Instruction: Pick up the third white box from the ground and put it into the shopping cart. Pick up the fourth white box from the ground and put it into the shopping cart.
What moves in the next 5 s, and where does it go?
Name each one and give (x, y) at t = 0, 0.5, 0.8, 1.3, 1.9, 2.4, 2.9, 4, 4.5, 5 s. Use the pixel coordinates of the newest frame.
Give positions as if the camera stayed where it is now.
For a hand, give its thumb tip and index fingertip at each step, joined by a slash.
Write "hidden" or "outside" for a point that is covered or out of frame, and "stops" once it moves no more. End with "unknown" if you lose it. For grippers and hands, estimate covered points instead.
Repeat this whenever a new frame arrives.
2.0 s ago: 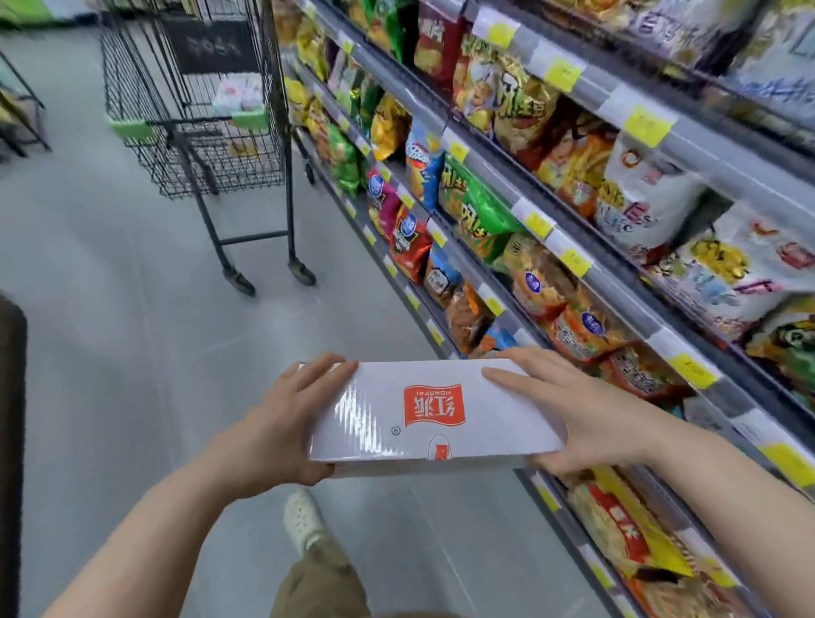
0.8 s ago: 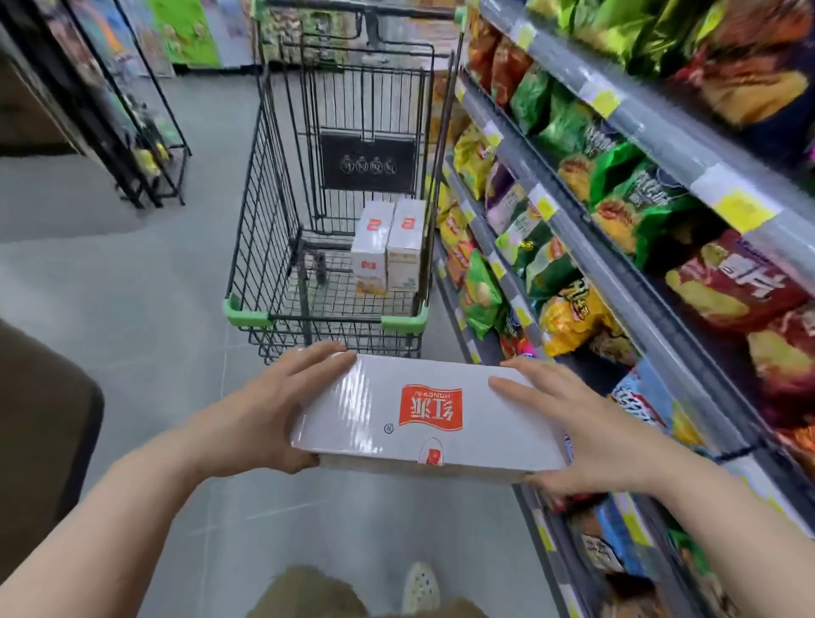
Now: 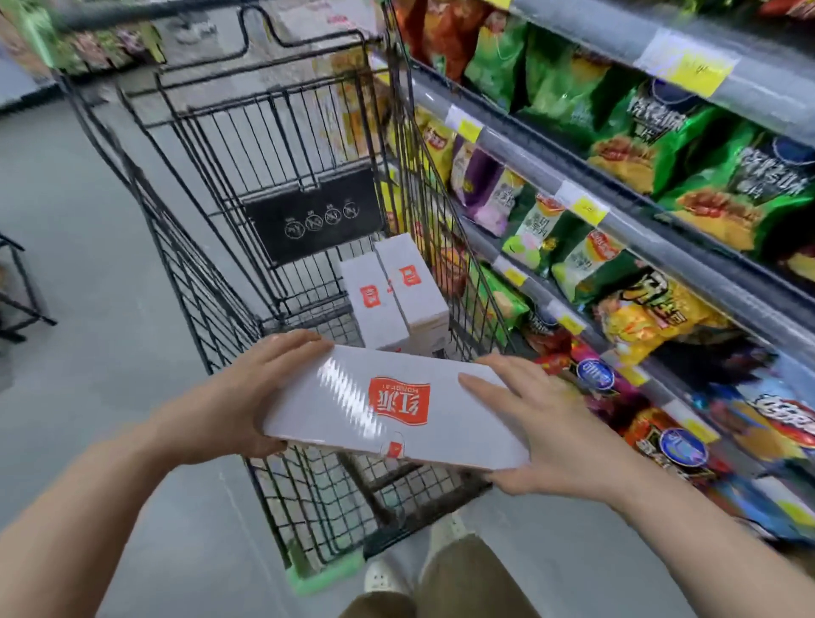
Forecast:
white box with red logo: (399, 405) (341, 350) (328, 334) (333, 323) (337, 322) (337, 322) (337, 322) hidden hidden hidden
left hand: (304, 451)/(338, 340) (267, 324)/(322, 276) (283, 279)/(334, 268) (303, 276)/(340, 269) (327, 314)/(346, 287) (347, 355)/(376, 337) outside unknown
right hand: (490, 471)/(455, 365) (369, 383)/(376, 320) (308, 378)/(347, 327) (305, 368)/(345, 329) (352, 354)/(361, 343) (399, 419)/(414, 388) outside unknown

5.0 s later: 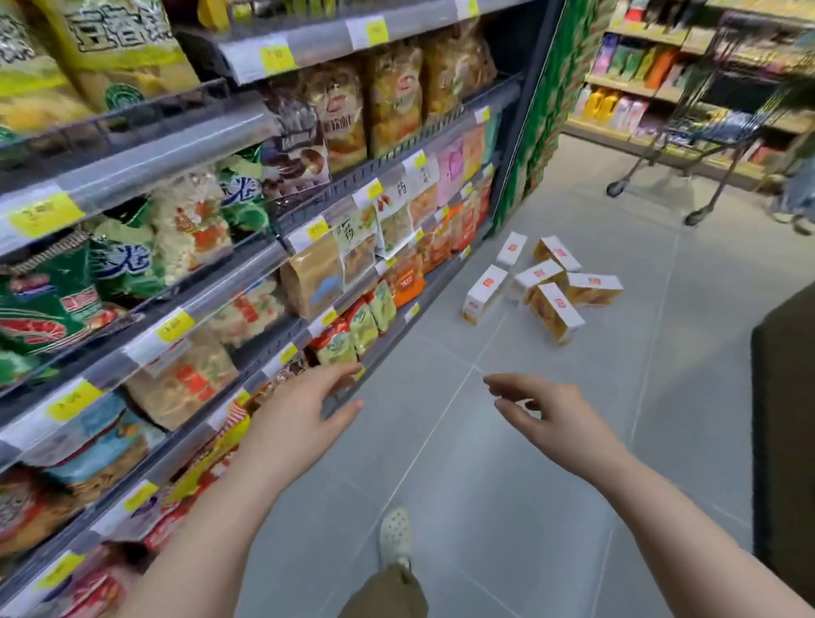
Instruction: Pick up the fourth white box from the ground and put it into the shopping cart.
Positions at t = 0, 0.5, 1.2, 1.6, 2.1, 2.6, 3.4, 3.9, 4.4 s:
white box with red logo: (484, 292) (484, 292) (484, 292) (484, 292) (484, 292) (488, 293) (483, 297) (495, 273) (535, 216)
left hand: (364, 393)/(366, 351) (473, 214)/(475, 196) (528, 174)/(521, 167) (513, 173)/(508, 171) (500, 230)/(492, 226) (491, 287)/(475, 276) (485, 295)/(469, 278) (491, 267)/(479, 248) (531, 203)/(523, 175)
right hand: (494, 400)/(475, 379) (554, 239)/(544, 233) (587, 169)/(575, 171) (557, 173)/(548, 175) (534, 221)/(525, 224) (511, 268)/(495, 261) (505, 280)/(487, 269) (519, 255)/(505, 239) (571, 193)/(551, 173)

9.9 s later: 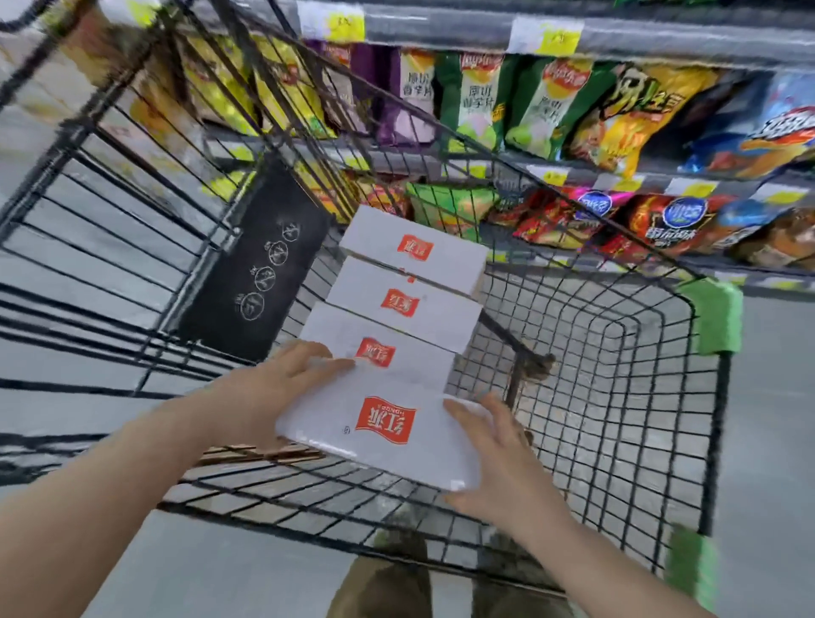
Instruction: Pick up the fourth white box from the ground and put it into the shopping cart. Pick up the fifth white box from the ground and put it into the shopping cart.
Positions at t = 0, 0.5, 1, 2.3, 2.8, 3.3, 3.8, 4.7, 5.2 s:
white box with red logo: (383, 423) (341, 406) (347, 409) hidden hidden hidden hidden hidden hidden
left hand: (307, 437)/(355, 351) (275, 404)/(328, 345) (335, 405)/(363, 365) outside outside outside outside outside outside
right hand: (442, 489)/(442, 387) (380, 463)/(388, 389) (415, 433)/(416, 390) outside outside outside outside outside outside

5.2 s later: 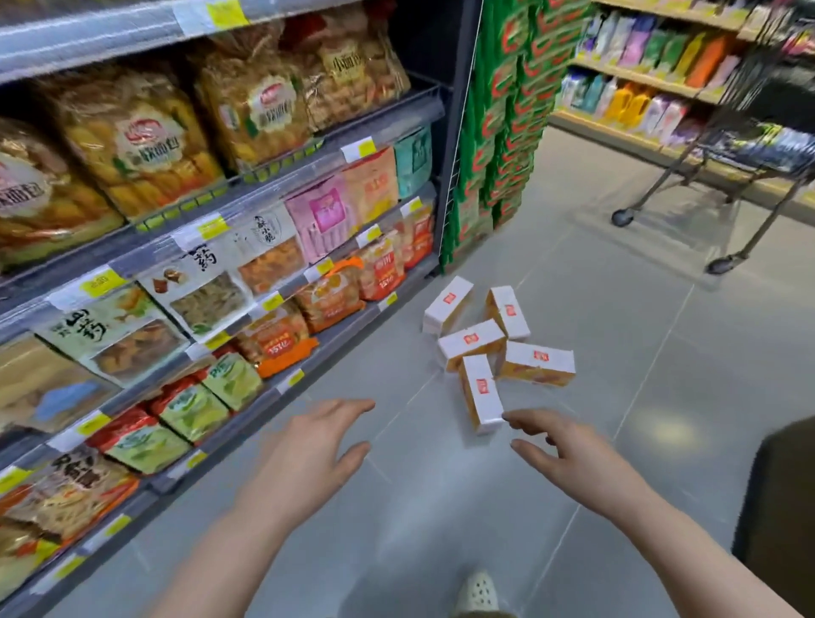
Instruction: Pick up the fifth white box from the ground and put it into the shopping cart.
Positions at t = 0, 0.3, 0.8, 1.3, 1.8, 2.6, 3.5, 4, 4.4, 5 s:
white box with red logo: (480, 391) (480, 391) (480, 391) (480, 391) (481, 391) (489, 396) (502, 353) (483, 281) (466, 259) (269, 462)
left hand: (381, 423)/(386, 376) (447, 368)/(443, 353) (462, 329)/(471, 310) (455, 372)/(469, 357) (468, 374)/(492, 366) (470, 389)/(482, 366) (479, 364)/(481, 325) (452, 293)/(446, 241) (438, 305)/(410, 214) outside
right hand: (509, 437)/(494, 409) (546, 358)/(532, 343) (529, 317)/(522, 311) (499, 373)/(502, 361) (471, 404)/(494, 383) (502, 404)/(508, 377) (528, 360)/(518, 323) (529, 286)/(509, 236) (533, 265)/(489, 200) (420, 430)/(283, 322)

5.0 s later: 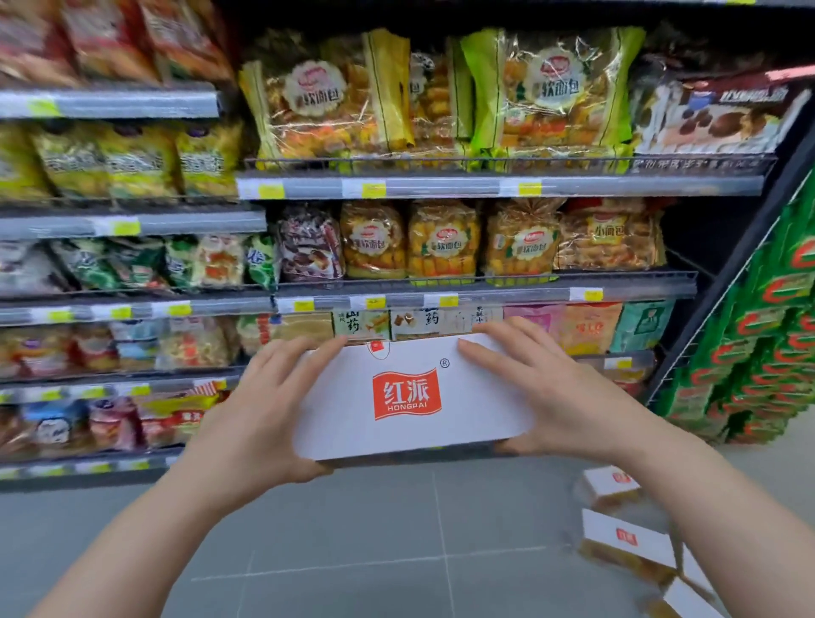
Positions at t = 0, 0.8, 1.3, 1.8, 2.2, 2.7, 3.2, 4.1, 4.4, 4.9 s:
white box with red logo: (407, 396) outside outside outside outside outside outside outside outside outside
left hand: (333, 462)/(346, 339) outside outside outside outside outside outside outside outside outside
right hand: (486, 441)/(452, 334) outside outside outside outside outside outside outside outside outside

